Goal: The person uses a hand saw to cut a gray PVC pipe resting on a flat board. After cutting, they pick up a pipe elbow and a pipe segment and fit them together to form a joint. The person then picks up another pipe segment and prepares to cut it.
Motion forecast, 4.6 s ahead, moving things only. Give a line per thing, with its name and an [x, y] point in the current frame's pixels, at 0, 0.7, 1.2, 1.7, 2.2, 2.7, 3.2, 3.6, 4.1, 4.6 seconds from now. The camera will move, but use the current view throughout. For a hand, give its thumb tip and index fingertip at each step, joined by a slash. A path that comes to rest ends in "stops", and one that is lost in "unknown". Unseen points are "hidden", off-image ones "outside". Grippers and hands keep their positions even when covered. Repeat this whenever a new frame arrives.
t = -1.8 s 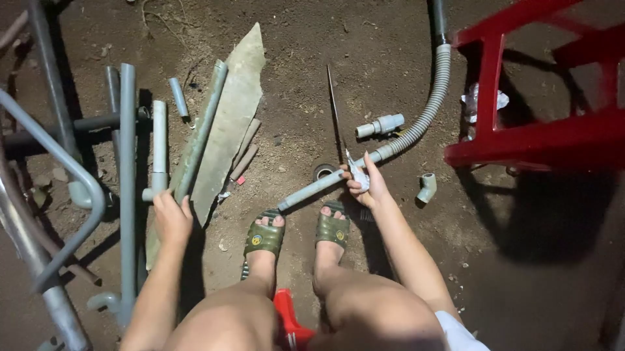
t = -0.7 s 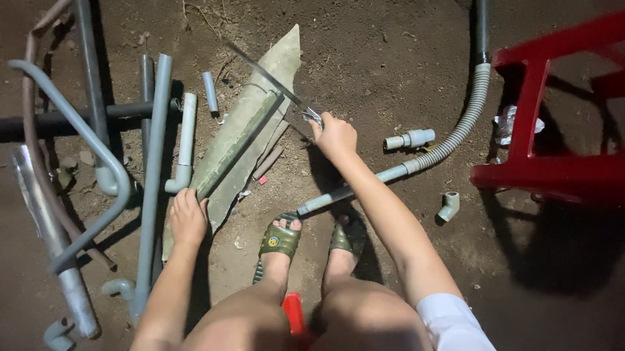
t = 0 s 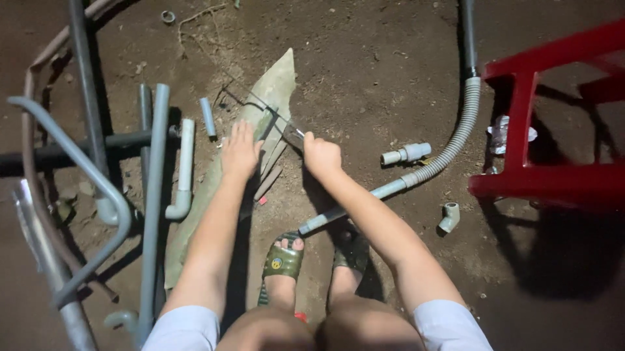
hand saw blade with wrapped grip: [264, 104] [298, 130] [293, 128] [278, 114] [316, 144] [315, 141] [330, 131] [280, 108] [266, 99] [262, 101]
dirty greenish-gray PVC pipe: [230, 168] [236, 170] [231, 174] [231, 176] [221, 183] [225, 182] [230, 174] [243, 172] [216, 186] [221, 188]
left hand: [263, 142]/[249, 124] [260, 144]/[245, 123] [261, 142]/[246, 122] [262, 144]/[248, 123] [259, 143]/[245, 121] [258, 145]/[243, 140] [260, 142]/[246, 134] [260, 139]/[241, 118] [269, 147]/[249, 123] [270, 145]/[248, 124]
right hand: [309, 142]/[312, 143] [343, 166]/[343, 165] [335, 163]/[338, 161] [315, 147]/[316, 146] [357, 184]/[363, 182] [358, 178]/[363, 171] [366, 165]/[372, 158] [321, 153]/[326, 143] [308, 142]/[315, 135] [301, 141]/[310, 141]

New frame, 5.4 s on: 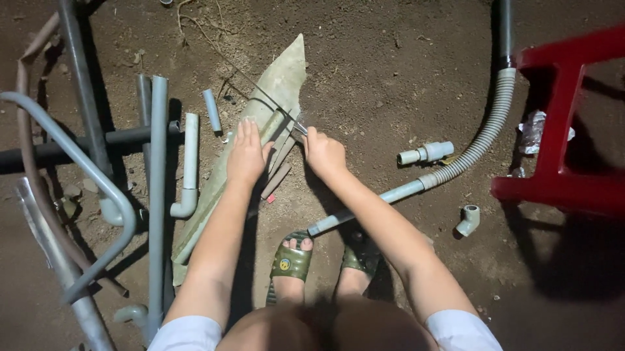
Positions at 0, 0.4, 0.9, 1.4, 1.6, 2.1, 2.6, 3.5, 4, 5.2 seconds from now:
hand saw blade with wrapped grip: [260, 90] [266, 96] [266, 93] [262, 99] [261, 99] [270, 103] [300, 125] [293, 127] [302, 134] [305, 136]
dirty greenish-gray PVC pipe: [228, 188] [228, 187] [227, 186] [227, 188] [227, 188] [229, 187] [224, 192] [243, 176] [239, 176] [238, 178]
right hand: [302, 138]/[311, 137] [303, 138]/[312, 138] [309, 141]/[318, 141] [304, 137]/[312, 137] [304, 137]/[312, 136] [314, 146]/[322, 145] [346, 164]/[352, 163] [329, 156]/[330, 156] [342, 169]/[343, 168] [343, 171]/[347, 171]

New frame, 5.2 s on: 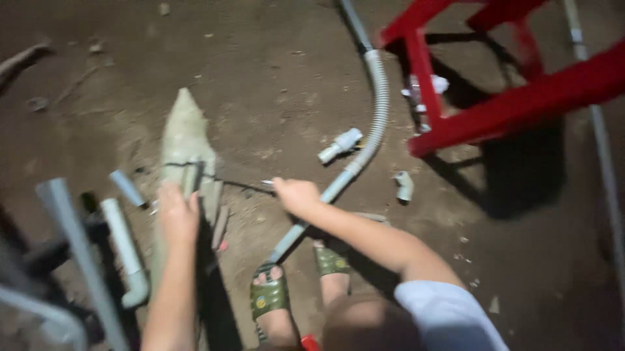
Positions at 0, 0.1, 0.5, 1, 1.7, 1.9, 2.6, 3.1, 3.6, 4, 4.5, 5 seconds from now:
hand saw blade with wrapped grip: [229, 174] [238, 171] [207, 167] [202, 164] [201, 166] [227, 168] [231, 172] [203, 166] [209, 163] [216, 166] [200, 161] [211, 164]
dirty greenish-gray PVC pipe: [183, 239] [189, 242] [181, 249] [170, 256] [176, 259] [177, 259] [179, 262] [177, 261] stops
right hand: [279, 190]/[283, 188] [293, 190]/[294, 188] [261, 184]/[263, 184] [257, 183]/[257, 180] [256, 185]/[259, 181] [285, 193]/[290, 188] [290, 196]/[292, 189] [263, 188]/[261, 179] [263, 182]/[266, 176] [275, 184]/[276, 176] [258, 178]/[260, 172] [267, 186]/[271, 179]

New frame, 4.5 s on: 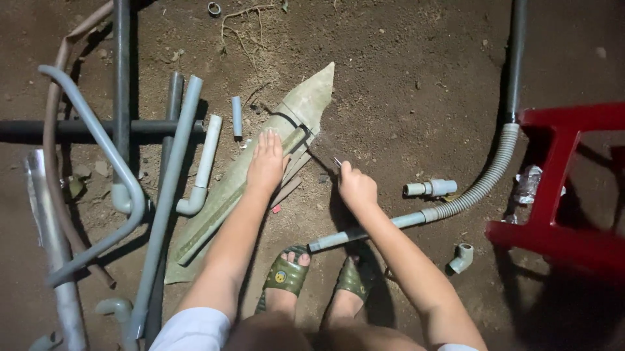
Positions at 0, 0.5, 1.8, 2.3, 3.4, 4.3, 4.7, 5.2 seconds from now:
hand saw blade with wrapped grip: [308, 131] [314, 139] [323, 147] [313, 137] [312, 133] [312, 136] [312, 136] [328, 151]
right hand: [343, 175]/[348, 171] [347, 186]/[353, 182] [356, 195]/[364, 196] [349, 184]/[354, 182] [348, 182]/[349, 179] [354, 183]/[355, 180] [355, 183]/[355, 180] [371, 202]/[376, 199]

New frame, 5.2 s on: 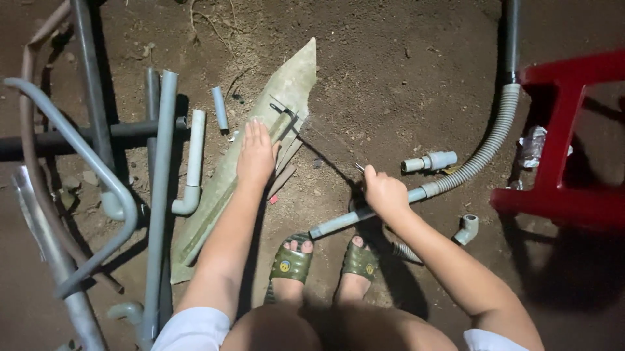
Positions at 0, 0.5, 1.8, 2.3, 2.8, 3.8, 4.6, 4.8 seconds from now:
hand saw blade with wrapped grip: [318, 135] [311, 127] [307, 123] [279, 109] [285, 111] [322, 135] [294, 119] [300, 121]
right hand: [369, 182]/[373, 178] [364, 169]/[363, 162] [363, 163]/[362, 158] [330, 145]/[330, 141] [336, 152]/[337, 150] [375, 179]/[377, 176] [341, 161]/[342, 157] [345, 164]/[348, 159]

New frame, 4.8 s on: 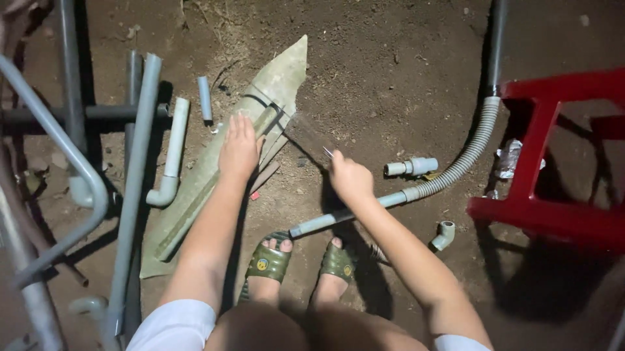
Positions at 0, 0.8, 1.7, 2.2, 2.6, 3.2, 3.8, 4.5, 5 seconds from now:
hand saw blade with wrapped grip: [293, 121] [319, 147] [274, 107] [276, 109] [303, 135] [306, 139] [305, 138] [306, 142] [302, 136]
right hand: [334, 167]/[338, 163] [363, 202]/[367, 195] [315, 153]/[319, 150] [316, 156]/[320, 155] [343, 189]/[350, 184] [348, 193]/[354, 190] [345, 191]/[352, 185] [345, 196]/[351, 192] [342, 187]/[348, 180]

